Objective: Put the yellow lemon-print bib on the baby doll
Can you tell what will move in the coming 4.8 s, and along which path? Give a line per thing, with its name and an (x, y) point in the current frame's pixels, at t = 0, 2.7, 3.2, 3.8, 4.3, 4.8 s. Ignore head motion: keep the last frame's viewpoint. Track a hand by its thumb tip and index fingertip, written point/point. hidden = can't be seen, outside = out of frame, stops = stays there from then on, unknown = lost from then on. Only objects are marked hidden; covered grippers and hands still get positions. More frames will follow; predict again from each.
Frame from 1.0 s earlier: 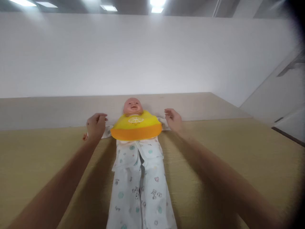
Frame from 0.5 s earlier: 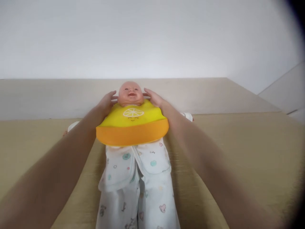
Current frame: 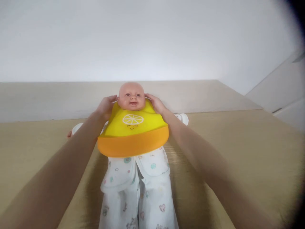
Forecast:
yellow lemon-print bib: (133, 128) outside outside outside outside outside
baby doll in white pajamas: (135, 159) (147, 209) (146, 205) (144, 199) (145, 190) (145, 191)
left hand: (117, 97)/(122, 98) (129, 195)/(132, 170) unknown

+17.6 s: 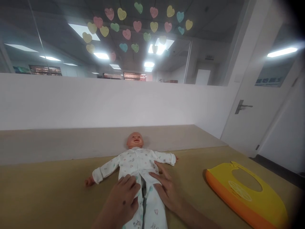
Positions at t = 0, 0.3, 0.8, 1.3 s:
left hand: (132, 195)/(139, 194) (138, 190)/(142, 195) (143, 192)/(148, 198) (141, 192)/(148, 179)
right hand: (156, 182)/(149, 174) (154, 181)/(147, 173) (150, 182)/(142, 179) (156, 189)/(148, 184)

